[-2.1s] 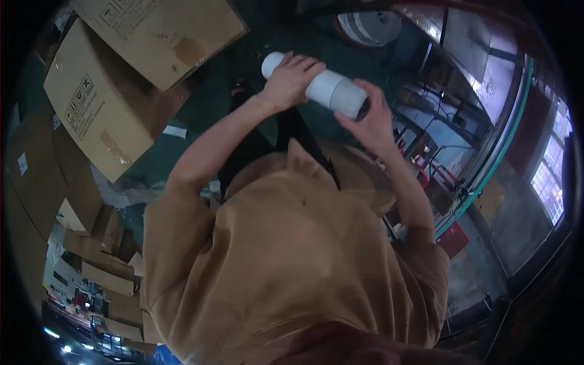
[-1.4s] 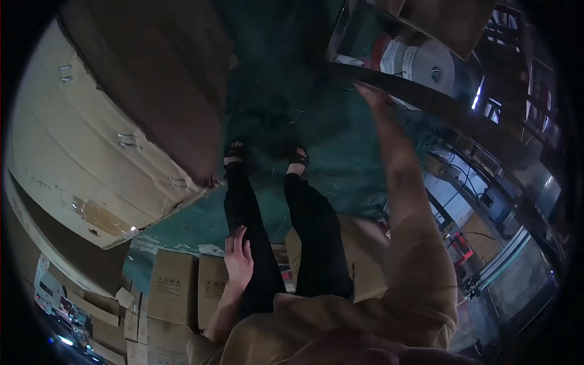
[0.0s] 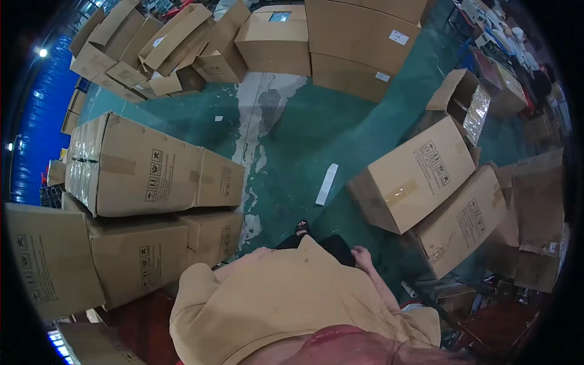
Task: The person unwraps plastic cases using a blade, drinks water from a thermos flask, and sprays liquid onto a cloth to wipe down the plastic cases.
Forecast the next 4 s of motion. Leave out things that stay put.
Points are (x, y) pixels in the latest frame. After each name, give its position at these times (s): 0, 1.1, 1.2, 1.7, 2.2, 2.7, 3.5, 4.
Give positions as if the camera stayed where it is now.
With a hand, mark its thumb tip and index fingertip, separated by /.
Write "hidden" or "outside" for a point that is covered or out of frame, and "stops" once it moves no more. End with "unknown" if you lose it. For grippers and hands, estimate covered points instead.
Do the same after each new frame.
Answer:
left hand: (275, 258)/(272, 255) (372, 66)/(371, 69) (396, 79)/(395, 82) (434, 63)/(432, 64) (430, 27)/(429, 29) (405, 10)/(403, 12) outside outside
right hand: (352, 250)/(354, 247) (398, 106)/(400, 109) (414, 106)/(414, 109) (462, 106)/(461, 109) (462, 64)/(462, 66) (439, 23)/(439, 24) outside outside

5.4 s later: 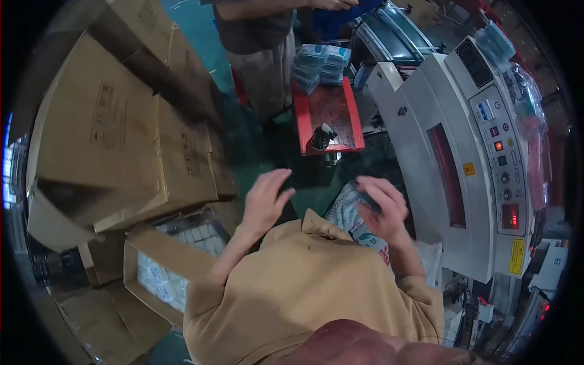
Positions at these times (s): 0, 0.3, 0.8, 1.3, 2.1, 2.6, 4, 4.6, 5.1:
dark green spray bottle: (322, 138) (322, 138) (323, 133) (335, 125) (375, 103) (362, 99) (372, 102) (370, 100) (369, 106)
clear plastic case with teal label: (308, 60) (308, 60) (308, 60) (308, 64) (318, 103) (320, 124) (336, 105) (335, 103) (320, 87)
left hand: (290, 192)/(289, 172) (287, 144)/(293, 150) (293, 115)/(297, 118) (307, 62)/(311, 45) (321, 95)/(320, 78) (318, 103)/(341, 99) (340, 82)/(336, 73) (339, 80)/(333, 71) (327, 68)/(318, 60)
right hand: (356, 204)/(365, 183) (330, 171)/(343, 155) (312, 132)/(335, 134) (329, 120)/(341, 116) (387, 89)/(394, 88) (352, 86)/(360, 83) (357, 84)/(363, 84) (357, 82)/(360, 83) (365, 89)/(366, 88)

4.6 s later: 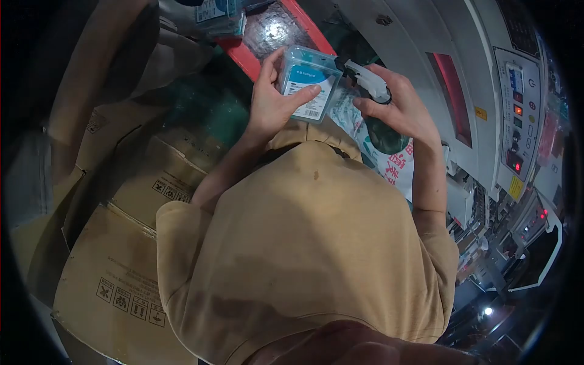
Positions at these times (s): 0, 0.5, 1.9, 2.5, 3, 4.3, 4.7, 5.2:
dark green spray bottle: (383, 122) (382, 121) (320, 59) (326, 67) (325, 80) (307, 55) (312, 64) (312, 64)
clear plastic case with teal label: (308, 85) (268, 57) (266, 79) (279, 82) (274, 95) (247, 125) (316, 121) (396, 121)
left hand: (319, 91)/(289, 52) (278, 56)/(244, 33) (277, 84)/(244, 60) (291, 87)/(267, 61) (286, 99)/(258, 72) (254, 132)/(225, 102) (323, 137)/(315, 89) (410, 134)/(404, 99)
right hand: (360, 104)/(357, 83) (371, 102)/(366, 84) (307, 60)/(317, 45) (309, 67)/(319, 52) (315, 82)/(326, 70) (299, 64)/(320, 48) (375, 107)/(376, 106) (550, 184)/(547, 183)

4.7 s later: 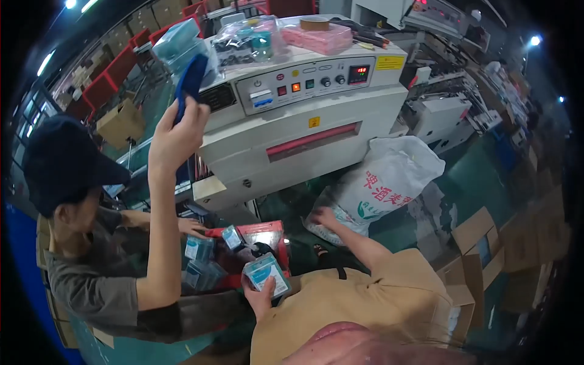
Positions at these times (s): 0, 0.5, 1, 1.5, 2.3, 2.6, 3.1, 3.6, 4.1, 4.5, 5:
clear plastic case with teal label: (266, 276) (294, 219) (304, 190) (300, 201) (286, 260) stops
dark grey cloth: (351, 27) (351, 27) (358, 8) (342, 69) (290, 237) (297, 236) (293, 233) (294, 235) stops
left hand: (271, 280)/(246, 269) (297, 218)/(276, 213) (306, 188)/(285, 189) (305, 197)/(282, 196) (294, 257)/(267, 248) (295, 256)/(269, 250) (299, 256)/(271, 250) (300, 254)/(272, 248) (295, 258)/(267, 254) (298, 259)/(266, 256) (301, 259)/(272, 253)
right hand: (311, 215)/(312, 212) (365, 17)/(369, 20) outside (428, 49)/(429, 42) (293, 251)/(286, 243) (301, 248)/(294, 241) (299, 248)/(293, 241) (298, 250)/(291, 244) (294, 249)/(288, 244) (292, 255)/(285, 250) (294, 255)/(288, 248)

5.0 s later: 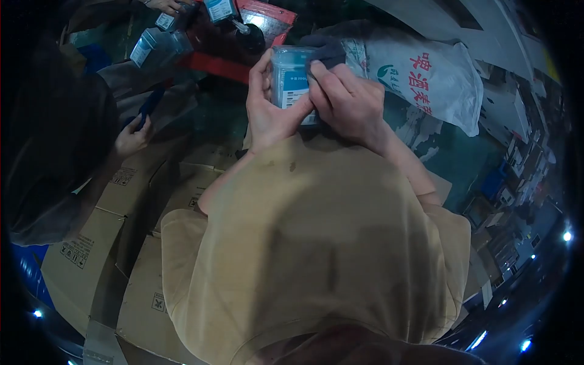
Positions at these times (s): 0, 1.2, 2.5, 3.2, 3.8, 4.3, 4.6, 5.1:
dark green spray bottle: (249, 38) (249, 38) (249, 38) (267, 47) (309, 76) (311, 80) (310, 81) (307, 76)
clear plastic case with teal label: (297, 85) (244, 77) (219, 43) stops
dark grey cloth: (324, 53) (328, 57) (250, 73) (213, 88) (232, 71) (232, 78) (228, 80) (221, 78)
left hand: (320, 97)/(274, 54) (245, 76)/(225, 59) (255, 88)/(254, 86) (197, 88)/(206, 79) (214, 63)/(236, 52) (209, 72)/(233, 61) (206, 74)/(230, 61) (201, 73)/(221, 61)
right hand: (315, 85)/(313, 68) (365, 48)/(365, 40) (277, 43)/(276, 33) (248, 38)/(251, 27) (268, 73)/(262, 60) (267, 80)/(264, 67) (266, 79)/(262, 67) (261, 76)/(256, 64)

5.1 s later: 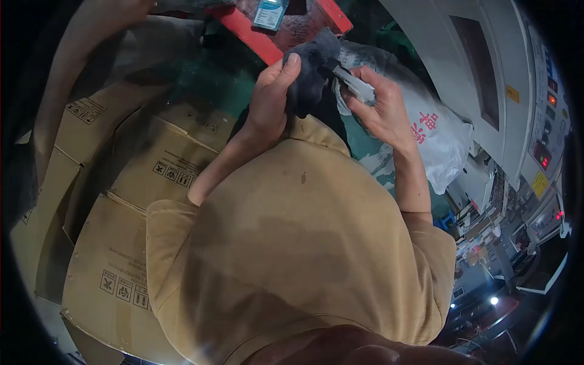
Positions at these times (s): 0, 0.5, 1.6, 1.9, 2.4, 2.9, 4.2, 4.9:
dark green spray bottle: (368, 109) (326, 17) stops
clear plastic case with teal label: outside outside outside outside (312, 75) (326, 129) (334, 133) (273, 8)
dark grey cloth: (311, 73) (292, 62) (298, 50) (315, 50) (370, 74) (355, 124) (363, 137) (361, 111)
left hand: (294, 53)/(319, 54) (272, 50)/(293, 48) outside outside (289, 108)/(307, 40) (302, 155)/(328, 100) (317, 163)/(341, 109) (286, 22)/(253, 0)
right hand: (349, 96)/(348, 80) (327, 2)/outside (320, 40)/(306, 44) (344, 37)/(322, 34) (372, 87)/(364, 77) (353, 166)/(356, 144) (360, 164)/(362, 149) (390, 135)/(391, 141)

